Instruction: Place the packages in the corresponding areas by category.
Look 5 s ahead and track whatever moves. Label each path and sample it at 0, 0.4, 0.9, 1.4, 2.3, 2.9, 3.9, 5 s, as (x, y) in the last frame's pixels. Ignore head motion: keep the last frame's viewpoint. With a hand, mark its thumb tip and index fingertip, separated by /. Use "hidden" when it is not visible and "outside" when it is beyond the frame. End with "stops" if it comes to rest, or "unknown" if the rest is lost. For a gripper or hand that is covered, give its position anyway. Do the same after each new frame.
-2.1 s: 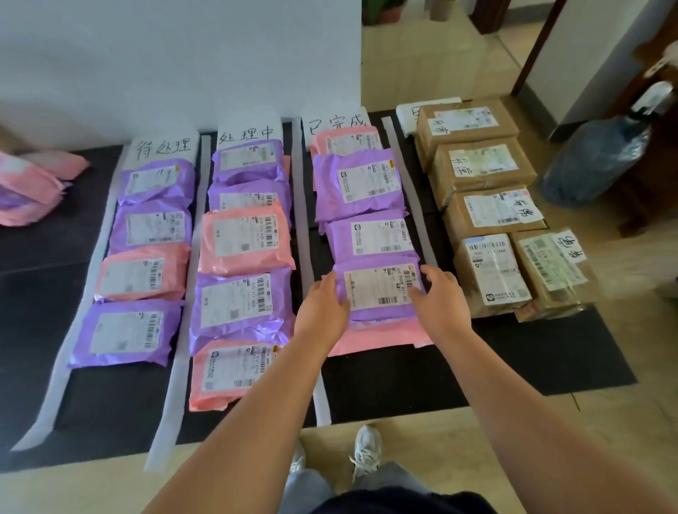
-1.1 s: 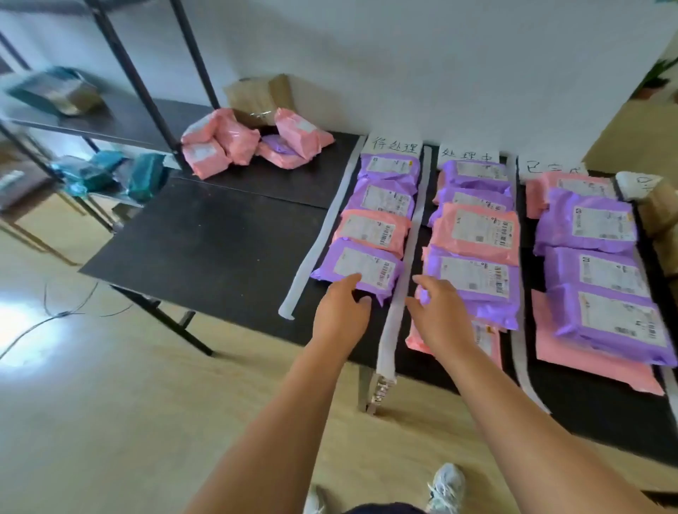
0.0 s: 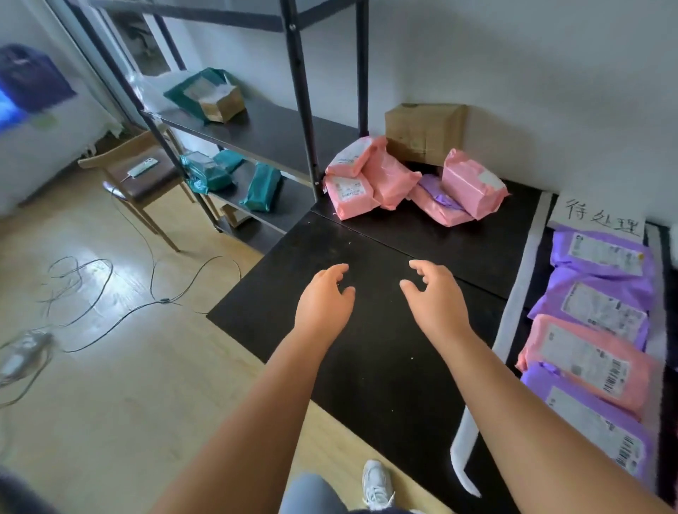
pink mailer package with white label: (351, 156) (351, 156) (351, 156) (357, 156) (366, 164) (410, 173) (385, 119) (370, 141)
left hand: (348, 283)/(343, 256) (336, 227)/(336, 210) (315, 167)/(325, 161) (312, 170)/(326, 168) (335, 143)/(347, 130) (400, 134)/(400, 149) (360, 92)/(360, 95) (351, 67)/(357, 91)
right hand: (406, 278)/(412, 258) (390, 228)/(397, 214) (353, 163)/(362, 164) (368, 160)/(374, 164) (390, 141)/(384, 141) (427, 142)/(420, 123) (422, 125)/(421, 122) (426, 77)/(417, 100)

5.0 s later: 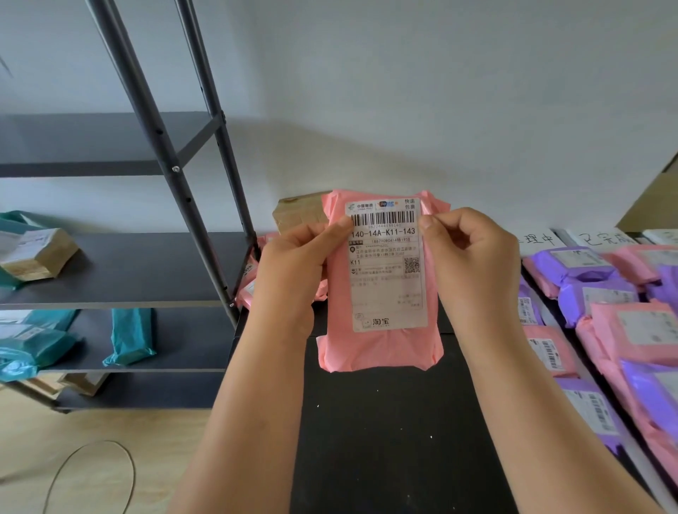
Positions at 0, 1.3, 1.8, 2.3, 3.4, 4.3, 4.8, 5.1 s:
pink mailer package with white label: (381, 280) (369, 244) (368, 242) (375, 240) (442, 338) outside outside outside
left hand: (349, 223)/(349, 238) (337, 231)/(341, 242) (336, 232)/(340, 242) (339, 246)/(337, 237) (404, 311)/(415, 304) outside outside outside
right hand: (426, 217)/(421, 236) (412, 242)/(405, 245) (415, 240)/(412, 255) (416, 260)/(413, 263) (480, 328)/(488, 315) outside outside outside

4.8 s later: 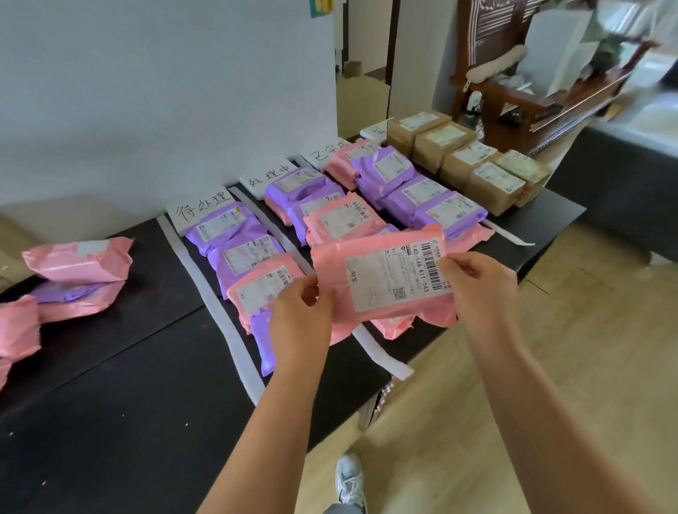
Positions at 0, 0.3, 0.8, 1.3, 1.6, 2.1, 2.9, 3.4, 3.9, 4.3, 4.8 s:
pink mailer package with white label: (383, 281) (394, 237) (424, 205) (438, 192) (425, 183) (410, 189) (414, 194) (419, 187) stops
left hand: (324, 282)/(319, 272) (342, 228)/(337, 220) (397, 190)/(393, 185) (431, 179)/(421, 176) (413, 169)/(406, 169) (404, 182)/(396, 181) (414, 183)/(402, 177) (399, 200)/(384, 190) (339, 349)/(321, 338) (238, 512)/(209, 494) outside
right hand: (446, 262)/(439, 263) (450, 219)/(448, 210) (479, 181)/(476, 171) (487, 163)/(483, 154) (469, 154)/(466, 147) (450, 160)/(442, 157) (445, 163)/(438, 156) (422, 179)/(409, 170) (378, 286)/(360, 273) (291, 406)/(265, 383) (90, 428)/(69, 405)

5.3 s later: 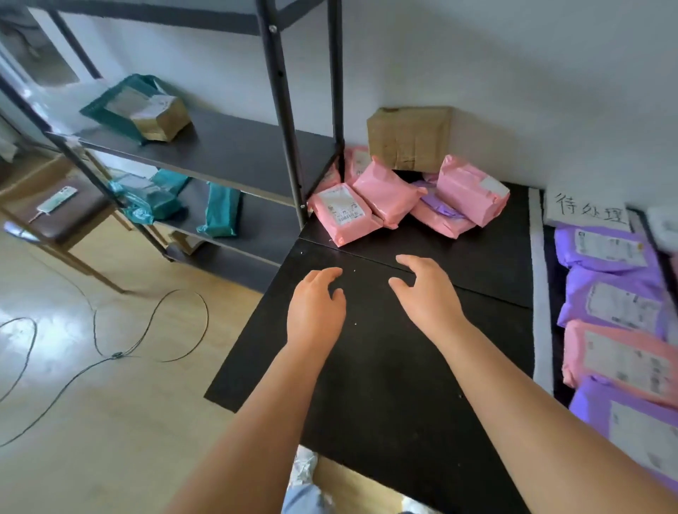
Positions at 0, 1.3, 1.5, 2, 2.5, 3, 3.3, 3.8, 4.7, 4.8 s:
pink mailer package with white label: (343, 212) (340, 213) (343, 225) (362, 233) (360, 199) (372, 183) (404, 185) (430, 192) (458, 195) (467, 195)
left hand: (334, 284)/(335, 263) (320, 230)/(329, 222) (322, 219)/(331, 209) (340, 201)/(349, 203) (329, 179)/(331, 177) (327, 162)/(318, 167) (357, 127)/(362, 126) (380, 110)/(381, 117) (403, 170)/(410, 163) (409, 179)/(418, 177)
right hand: (393, 276)/(398, 252) (372, 222)/(366, 221) (376, 220)/(369, 220) (384, 197)/(379, 194) (373, 189)/(386, 184) (423, 177)/(407, 176) (469, 174)/(456, 170) (511, 192)/(496, 191) (524, 213)/(494, 225) (538, 212)/(506, 220)

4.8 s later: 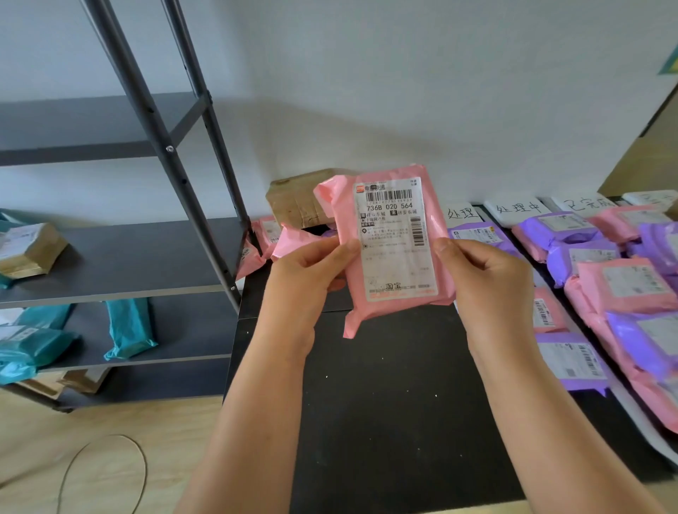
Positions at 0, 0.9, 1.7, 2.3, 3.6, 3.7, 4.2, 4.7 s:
pink mailer package with white label: (392, 240) (387, 245) (459, 346) (672, 436) (594, 296) (575, 283) (527, 256) (530, 259)
left hand: (354, 243)/(356, 239) (343, 250)/(350, 247) (433, 305)/(443, 307) (641, 368)/(631, 350) (537, 303)/(544, 296) (526, 292)/(529, 284) (496, 272)/(486, 266) (504, 279)/(496, 268)
right hand: (443, 238)/(428, 250) (435, 251)/(428, 254) (495, 327)/(500, 314) outside (629, 300)/(616, 299) (603, 289)/(593, 287) (548, 268)/(539, 261) (546, 272)/(540, 260)

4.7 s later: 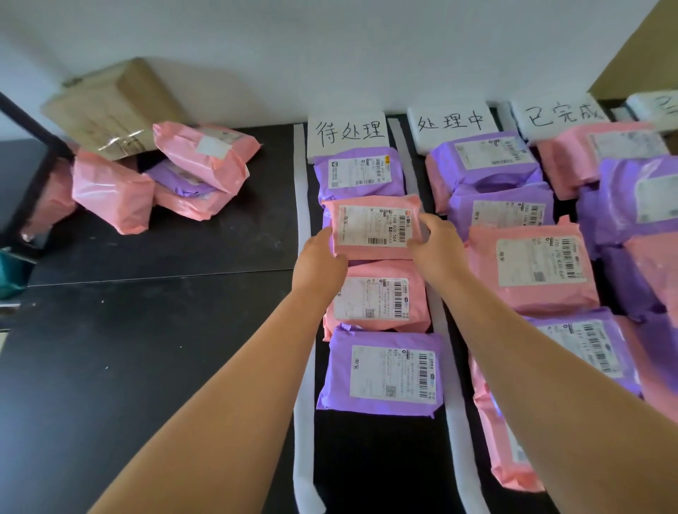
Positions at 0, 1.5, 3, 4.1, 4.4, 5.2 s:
pink mailer package with white label: (374, 227) (339, 233) stops
pink mailer package with orange-marked label: (201, 155) (201, 155) (88, 145) outside outside outside
left hand: (338, 254)/(340, 232) (88, 216)/(94, 186) outside/(25, 192) outside outside outside
right hand: (413, 241)/(416, 220) (169, 187)/(182, 183) (45, 199)/(51, 210) outside outside outside

